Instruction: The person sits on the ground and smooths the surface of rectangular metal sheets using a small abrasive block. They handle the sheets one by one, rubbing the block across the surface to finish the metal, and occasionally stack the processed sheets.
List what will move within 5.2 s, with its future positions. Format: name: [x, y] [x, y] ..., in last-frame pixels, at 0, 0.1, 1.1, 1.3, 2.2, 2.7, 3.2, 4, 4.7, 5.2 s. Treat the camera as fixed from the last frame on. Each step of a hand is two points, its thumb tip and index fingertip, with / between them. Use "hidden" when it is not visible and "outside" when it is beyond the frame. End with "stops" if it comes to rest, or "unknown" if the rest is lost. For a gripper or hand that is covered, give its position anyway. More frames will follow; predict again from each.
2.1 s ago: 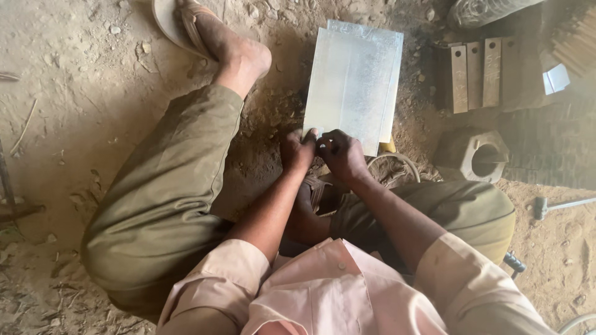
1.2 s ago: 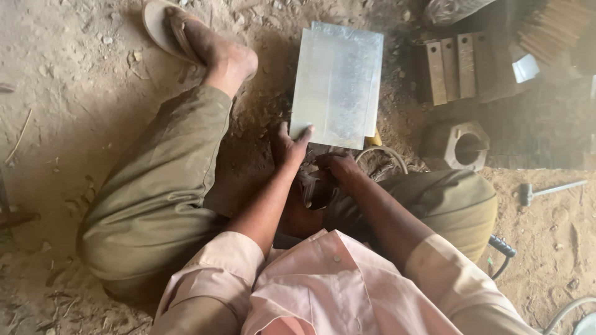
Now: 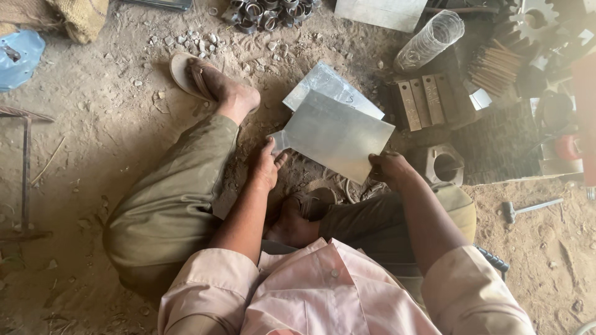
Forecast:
rectangular metal sheet: [336, 136] [336, 133] [307, 128] [309, 128] [323, 128] [326, 125] [326, 125] [327, 122] [325, 114] [320, 112]
small square metal piece: [278, 141] [282, 143] [277, 135] [278, 137] [285, 146] [291, 145] [290, 146] [291, 145] [286, 142] [284, 141]
small scribing tool with round end: hidden hidden hidden hidden hidden hidden hidden [307, 129] [284, 127] [288, 128]
left hand: [270, 137]/[274, 137] [274, 139]/[277, 139] [269, 131]/[274, 133] [271, 133]/[277, 136] [281, 147]/[276, 145] [278, 159]/[277, 151] [278, 159]/[276, 151] [285, 140]/[283, 145] [285, 139]/[286, 141] [282, 138]/[285, 140]
right hand: [371, 155]/[372, 158] [371, 152]/[371, 156] [332, 154]/[336, 165] [336, 156]/[341, 165] [363, 134]/[364, 133] [291, 159]/[296, 131] [295, 158]/[294, 135] [308, 129]/[307, 120] [287, 124]/[281, 126] [289, 127]/[284, 126]

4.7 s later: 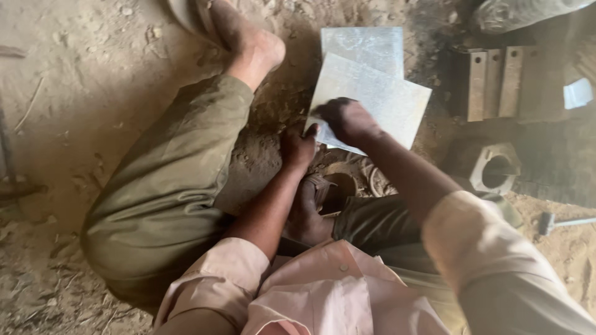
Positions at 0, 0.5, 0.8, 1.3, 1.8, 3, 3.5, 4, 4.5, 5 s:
rectangular metal sheet: [371, 102] [365, 100] [368, 103] [370, 106] [363, 110] [381, 136] [352, 109] [351, 99] stops
small square metal piece: [316, 128] [314, 128] [315, 128] [317, 129] [315, 127] [327, 141] [320, 135] [321, 130] [313, 139] [310, 140]
small scribing tool with round end: [319, 114] [323, 115] [335, 125] [337, 132] hidden hidden hidden hidden hidden hidden
left hand: [316, 126]/[316, 127] [313, 125]/[316, 127] [314, 123]/[315, 132] [316, 122]/[314, 136] [328, 132]/[308, 122] [321, 132]/[325, 132] [313, 131]/[315, 130] [318, 137]/[310, 123] [292, 153]/[294, 139] [294, 150]/[296, 144]
right hand: [323, 112]/[314, 112] [324, 114]/[319, 111] [332, 125]/[334, 120] [331, 131]/[334, 128] [358, 157]/[352, 162] [431, 138]/[424, 143] [399, 103]/[396, 102] [335, 129]/[338, 122] [310, 152]/[321, 137] [316, 155]/[322, 138]

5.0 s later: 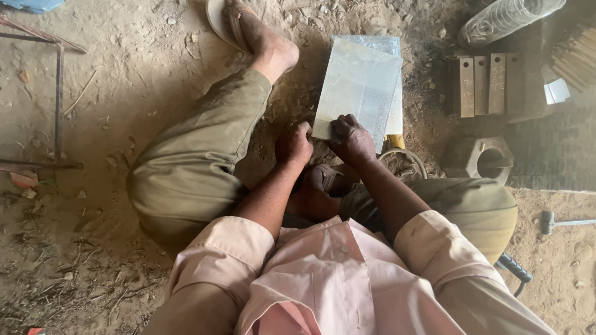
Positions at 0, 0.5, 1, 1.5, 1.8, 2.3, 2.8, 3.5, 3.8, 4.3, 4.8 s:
rectangular metal sheet: [358, 94] [358, 93] [359, 89] [352, 87] [356, 83] [354, 85] [355, 86] [353, 89] [357, 95] [382, 100] [375, 121]
small square metal piece: [322, 129] [323, 129] [324, 129] [318, 128] [316, 126] [315, 126] [320, 128] [321, 130] [324, 129] [311, 117] [314, 128]
left hand: [307, 139]/[309, 133] [303, 138]/[308, 128] [308, 133]/[303, 125] [320, 124]/[317, 131] [318, 124]/[313, 126] [317, 124]/[311, 123] [321, 124]/[320, 135] [323, 123]/[320, 133] [332, 133]/[317, 127] [300, 111]/[306, 117] [309, 118]/[313, 120]
right hand: [327, 143]/[333, 127] [327, 142]/[334, 125] [348, 120]/[343, 115] [336, 115]/[329, 112] [324, 114]/[312, 113] [323, 115]/[314, 114] [335, 122]/[339, 113] [331, 147]/[332, 146] [337, 151]/[333, 156] [383, 135]/[381, 140] [419, 144]/[418, 145]

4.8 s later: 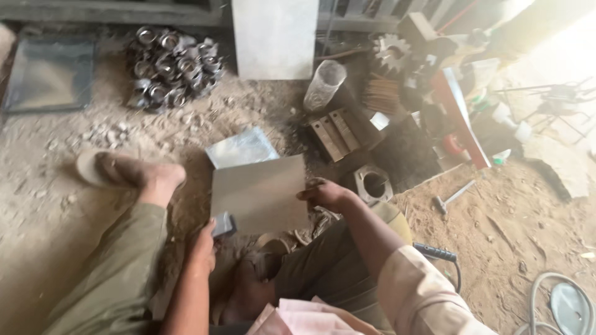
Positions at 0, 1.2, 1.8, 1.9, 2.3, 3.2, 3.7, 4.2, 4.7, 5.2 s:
rectangular metal sheet: [260, 195] [221, 189] [220, 191] [220, 190] [221, 190] [207, 188] [201, 188] [207, 189] [205, 188] [223, 188]
small square metal piece: [223, 224] [216, 219] [216, 218] [215, 218] [217, 217] [211, 220] [207, 221] [213, 220] [209, 220] [220, 224]
small scribing tool with round end: hidden hidden hidden hidden hidden [208, 208] [220, 208] [230, 204] hidden hidden
left hand: [212, 219]/[219, 219] [213, 235]/[207, 231] [207, 236]/[204, 227] [207, 235]/[204, 228] [208, 226]/[199, 225] [212, 218]/[212, 219] [208, 216]/[211, 219] [210, 214]/[209, 217] [208, 215]/[209, 224] [201, 206]/[204, 214]
right hand: [301, 194]/[302, 195] [222, 225]/[224, 209] [225, 228]/[221, 211] [225, 228]/[221, 211] [223, 208]/[220, 204] [212, 205]/[202, 210] [220, 207]/[216, 202] [227, 208]/[228, 201] [222, 233]/[221, 231] [229, 236]/[223, 216]

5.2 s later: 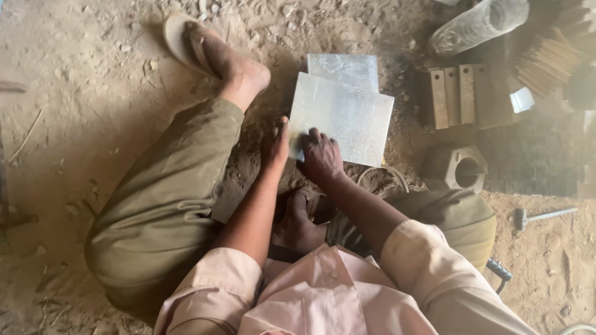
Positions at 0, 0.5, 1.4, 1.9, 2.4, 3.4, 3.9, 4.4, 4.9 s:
rectangular metal sheet: [341, 119] [338, 120] outside outside outside stops
small square metal piece: [298, 146] hidden hidden hidden hidden [498, 199] [508, 198] [443, 121] [357, 138]
left hand: [284, 117]/[280, 124] [297, 97]/[293, 97] outside outside outside/[194, 5] [321, 221]/[317, 208] [366, 268]/[360, 220] outside [282, 92]/[286, 72]
right hand: [302, 163]/[304, 139] [488, 217]/[488, 195] unknown

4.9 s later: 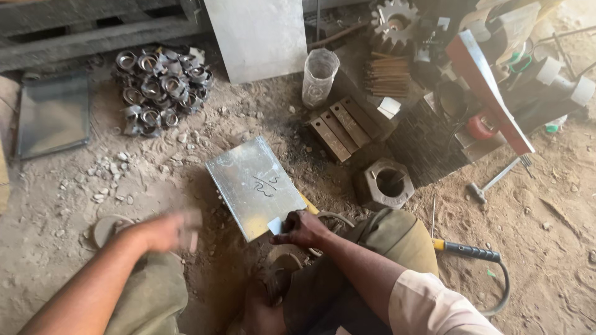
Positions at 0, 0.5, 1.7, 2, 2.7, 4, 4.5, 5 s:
small square metal piece: [277, 225] [277, 223] [278, 225] [279, 223] [283, 225] [290, 231] [289, 228] [289, 225]
left hand: [189, 233]/[192, 214] [169, 221]/[166, 202] [130, 228]/[123, 211] [132, 235]/[133, 219] [136, 238]/[134, 223] [81, 203]/outside [74, 203]/outside [100, 207]/[55, 168]
right hand: [272, 242]/[287, 234] [271, 238]/[291, 237] [274, 241]/[285, 223] [275, 240]/[287, 223] [278, 240]/[292, 230] [287, 248]/[296, 235] [286, 245]/[295, 232] [285, 241]/[299, 231]

